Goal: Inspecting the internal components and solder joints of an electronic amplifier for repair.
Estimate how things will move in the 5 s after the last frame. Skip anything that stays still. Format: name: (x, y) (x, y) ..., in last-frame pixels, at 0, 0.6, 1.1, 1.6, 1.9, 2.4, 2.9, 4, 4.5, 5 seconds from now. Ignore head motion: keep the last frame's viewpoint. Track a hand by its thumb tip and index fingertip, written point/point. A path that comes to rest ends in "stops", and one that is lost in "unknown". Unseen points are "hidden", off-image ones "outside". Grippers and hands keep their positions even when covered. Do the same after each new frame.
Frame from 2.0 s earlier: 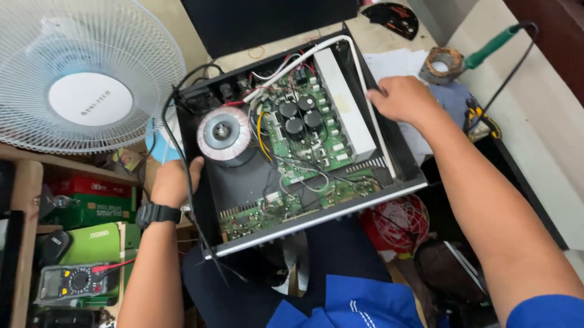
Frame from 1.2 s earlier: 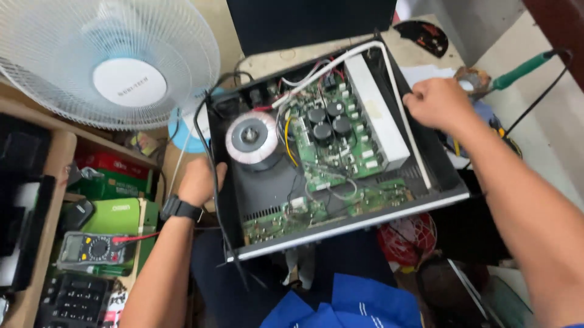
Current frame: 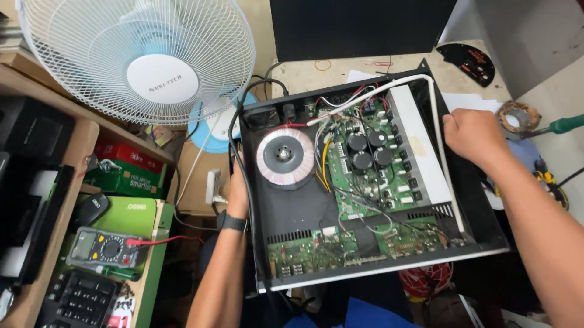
open black amplifier chassis: (358, 179) (375, 150) (376, 152) (378, 150) (379, 163) (378, 163) (378, 152) (380, 142) (375, 148) (371, 156)
left hand: (241, 154)/(248, 146) (268, 118)/(267, 112) (258, 113)/(267, 140) (262, 153)/(251, 175) (240, 235)/(263, 230) (256, 252)/(262, 225) (250, 235)/(255, 209) (252, 228)/(255, 241) (249, 232)/(254, 247) (254, 245)/(263, 226)
right hand: (447, 116)/(459, 133) (475, 107)/(485, 125) (473, 107)/(486, 128) (483, 110)/(475, 110) (522, 180)/(519, 174) (495, 253)/(522, 240) (503, 239)/(507, 229) (498, 228)/(501, 223) (495, 234)/(498, 230) (509, 237)/(514, 226)

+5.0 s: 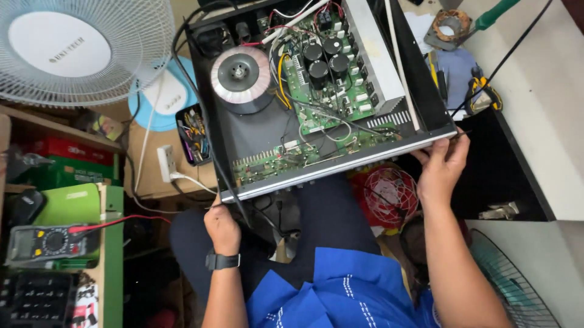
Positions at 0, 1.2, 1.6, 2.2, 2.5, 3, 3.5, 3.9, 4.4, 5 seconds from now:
black power cord: (204, 118) (204, 118) (204, 118) (204, 118) (204, 118) (184, 109) (183, 99) (190, 105) (185, 122) (185, 122)
left hand: (214, 207)/(223, 188) (187, 202)/(208, 174) (199, 153)/(198, 136) (191, 157)/(195, 142) (186, 152)/(192, 139) (190, 155)/(187, 138) (193, 154)/(192, 141) (218, 178)/(184, 156) (235, 169)/(215, 150) (209, 191)/(176, 176)

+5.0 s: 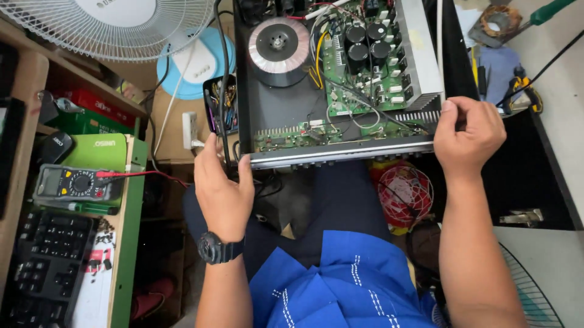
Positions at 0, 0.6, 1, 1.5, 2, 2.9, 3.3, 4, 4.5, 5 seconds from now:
left hand: (243, 157)/(215, 136) (221, 157)/(219, 144) (237, 154)/(234, 145) (236, 155)/(239, 144) (239, 153)/(236, 136) (238, 156)/(239, 137) (241, 155)/(239, 138) (238, 158)/(239, 138) (232, 133)/(221, 116) (248, 119)/(233, 99)
right hand: (452, 104)/(449, 106) (451, 105)/(446, 107) (451, 105)/(447, 106) (449, 101)/(446, 102) (347, 90)/(347, 82) (346, 80)/(345, 67) (314, 94)/(316, 90) (375, 84)/(373, 77) (466, 88)/(467, 81) (462, 90)/(465, 81)

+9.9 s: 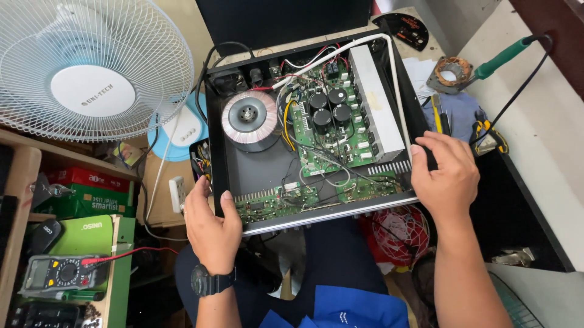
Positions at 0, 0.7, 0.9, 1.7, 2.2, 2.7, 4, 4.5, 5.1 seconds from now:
left hand: (224, 195)/(204, 179) (221, 197)/(202, 179) (220, 197)/(201, 179) (218, 196)/(200, 179) (214, 196)/(197, 178) (214, 196)/(196, 178) (230, 203)/(213, 184) (233, 197)/(213, 180) (237, 198)/(214, 182)
right hand: (418, 146)/(418, 140) (415, 146)/(415, 141) (416, 147)/(415, 142) (414, 144)/(414, 141) (418, 143)/(419, 135) (420, 142)/(420, 133) (417, 135)/(420, 120) (338, 52)/(320, 50) (330, 44)/(324, 51)

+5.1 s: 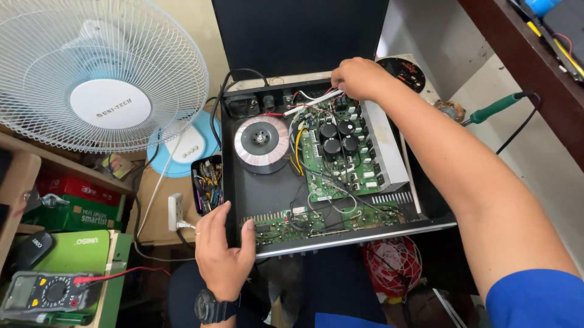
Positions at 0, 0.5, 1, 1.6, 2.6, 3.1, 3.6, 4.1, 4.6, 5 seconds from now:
right hand: (341, 83)/(334, 88) (339, 84)/(335, 83) (342, 83)/(338, 85) (341, 84)/(341, 86) (344, 85)/(344, 89) (341, 90)/(338, 89) (344, 83)/(346, 87) stops

